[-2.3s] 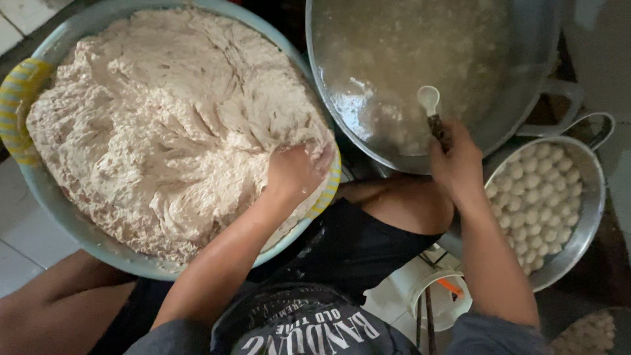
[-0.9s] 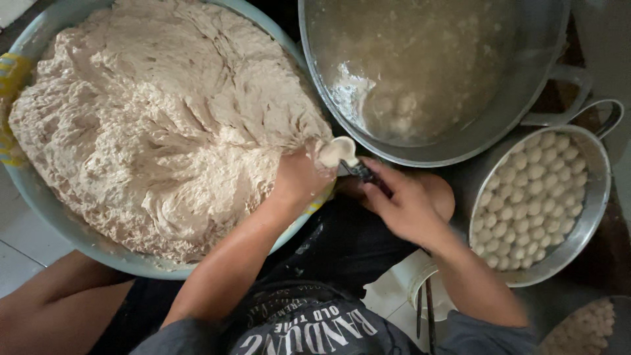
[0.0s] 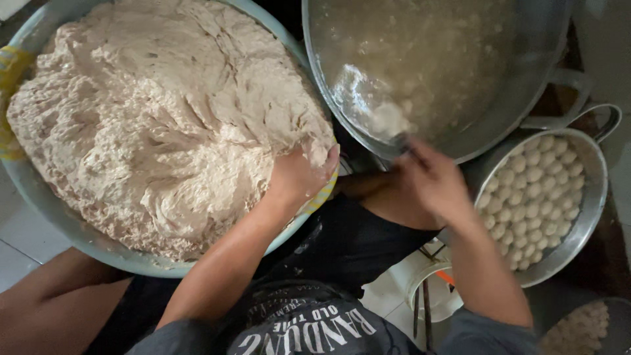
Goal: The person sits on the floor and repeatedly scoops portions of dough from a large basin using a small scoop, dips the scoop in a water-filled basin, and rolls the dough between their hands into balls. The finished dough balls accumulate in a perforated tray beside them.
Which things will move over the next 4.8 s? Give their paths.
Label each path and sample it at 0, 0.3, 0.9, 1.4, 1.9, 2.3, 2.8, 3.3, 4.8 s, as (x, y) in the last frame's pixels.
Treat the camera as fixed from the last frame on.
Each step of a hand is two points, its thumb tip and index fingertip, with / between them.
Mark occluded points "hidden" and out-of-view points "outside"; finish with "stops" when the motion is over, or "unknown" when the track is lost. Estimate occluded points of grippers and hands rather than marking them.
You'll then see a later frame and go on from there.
small white scoop with black handle: (396, 133) (344, 167) (407, 81) (423, 67) (337, 145) (374, 82) (334, 139) (364, 69) (360, 29)
left hand: (334, 148)/(315, 136) (335, 162)/(324, 151) (312, 139)/(280, 130) (326, 131)/(305, 126) (327, 140)/(316, 127) (330, 134)/(302, 130) (330, 138)/(315, 122) (330, 137)/(300, 137) (306, 99)/(289, 102)
right hand: (405, 161)/(401, 136) (359, 191)/(349, 162) (403, 94)/(407, 64) (418, 90)/(422, 80) (359, 167)/(347, 151) (388, 101)/(388, 78) (353, 162)/(345, 133) (372, 91)/(373, 64) (364, 52)/(364, 29)

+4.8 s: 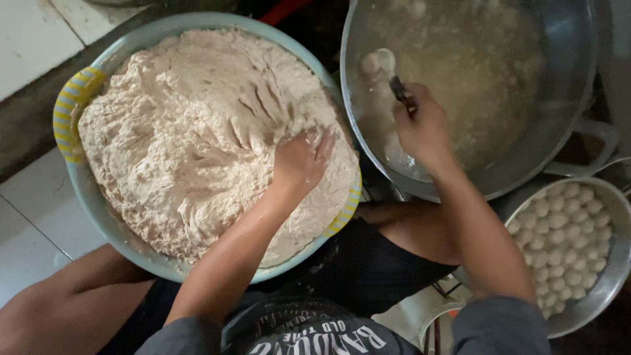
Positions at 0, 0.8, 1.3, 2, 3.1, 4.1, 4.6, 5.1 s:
small white scoop with black handle: (392, 79) (373, 113) (363, 133) (389, 113) (431, 107) (356, 181) (409, 132) (354, 184)
left hand: (335, 137)/(319, 137) (341, 148)/(313, 136) (339, 138)/(309, 124) (351, 159)/(321, 146) (342, 183)/(309, 165) (349, 175)/(338, 162) (350, 171)/(325, 165) (349, 180)/(335, 165)
right hand: (394, 100)/(396, 79) (385, 135)/(381, 112) (380, 158)/(377, 143) (399, 132)/(397, 111) (430, 120)/(436, 95) (375, 204)/(366, 184) (420, 149)/(421, 128) (373, 208)/(363, 185)

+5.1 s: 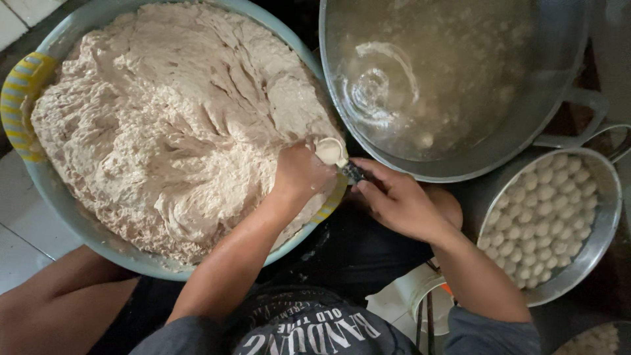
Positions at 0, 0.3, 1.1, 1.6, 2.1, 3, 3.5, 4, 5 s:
small white scoop with black handle: (342, 164) (365, 138) (341, 172) (411, 91) (537, 194) outside outside outside outside
left hand: (337, 160)/(322, 145) (336, 156)/(308, 144) (332, 164)/(321, 152) (341, 180)/(321, 150) (316, 181)/(281, 169) (289, 170)/(252, 140) (286, 169)/(252, 135) (288, 175)/(257, 132) (281, 189)/(245, 171)
right hand: (362, 188)/(351, 165) (384, 165)/(377, 140) (359, 195)/(348, 169) (404, 101)/(410, 72) (516, 213)/(533, 203) outside outside outside outside

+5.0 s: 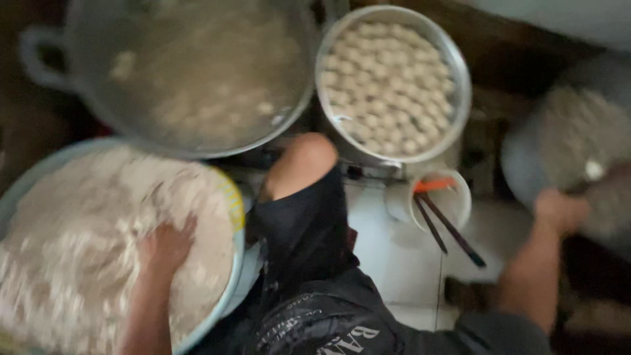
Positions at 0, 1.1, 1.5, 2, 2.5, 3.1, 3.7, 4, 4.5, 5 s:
small white scoop with black handle: (588, 177) (292, 123) (171, 101) (205, 63) (231, 77) (205, 160) (231, 112) (214, 153) (223, 133) (214, 154)
left hand: (197, 215)/(173, 227) (147, 287)/(90, 306) (120, 208)/(120, 227) outside (182, 174)/(161, 191) (205, 175)/(190, 169) (193, 168)/(177, 180) (205, 171)/(195, 175) (193, 167)/(170, 172) (208, 168)/(199, 171)

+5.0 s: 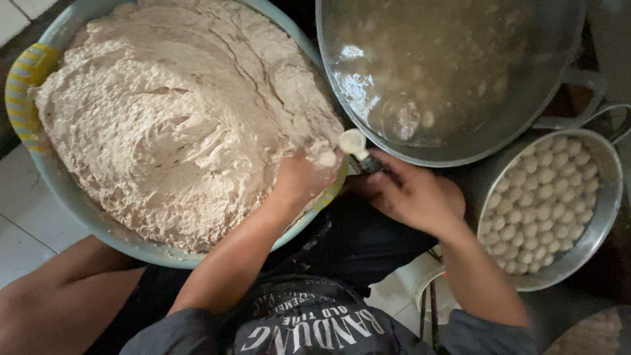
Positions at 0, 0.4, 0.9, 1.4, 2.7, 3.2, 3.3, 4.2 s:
small white scoop with black handle: (363, 156) (354, 156) (442, 111) (366, 157) (354, 167) (428, 129) (433, 129) (425, 68)
left hand: (339, 154)/(324, 142) (336, 156)/(312, 139) (334, 158)/(299, 142) (343, 159)/(333, 145) (345, 162)/(335, 158) (341, 157)/(317, 155) (340, 150)/(322, 143) (311, 155)/(306, 147)
right hand: (381, 178)/(377, 154) (372, 177)/(363, 155) (452, 129)/(456, 112) (381, 185)/(376, 164) (369, 190)/(361, 163) (434, 150)/(441, 128) (431, 153)/(434, 134) (415, 88)/(415, 64)

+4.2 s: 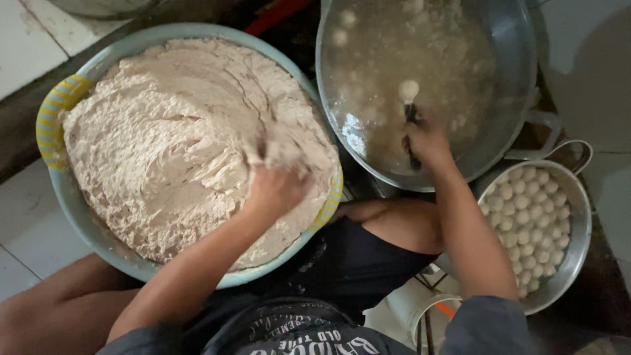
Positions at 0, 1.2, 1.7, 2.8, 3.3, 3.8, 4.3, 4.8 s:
small white scoop with black handle: (409, 105) (347, 159) (395, 120) (381, 128) (339, 163) (391, 75) (416, 71) (340, 143)
left hand: (308, 179)/(303, 172) (331, 167)/(312, 166) (330, 158)/(321, 156) (331, 165)/(304, 163) (314, 152)/(299, 151) (339, 173)/(303, 153) (331, 141)/(295, 129) (330, 141)/(318, 130)
right hand: (401, 121)/(400, 102) (369, 174)/(359, 159) (404, 145)/(400, 135) (393, 153)/(389, 139) (360, 176)/(348, 170) (389, 85)/(396, 63) (409, 86)/(414, 70) (359, 166)/(352, 146)

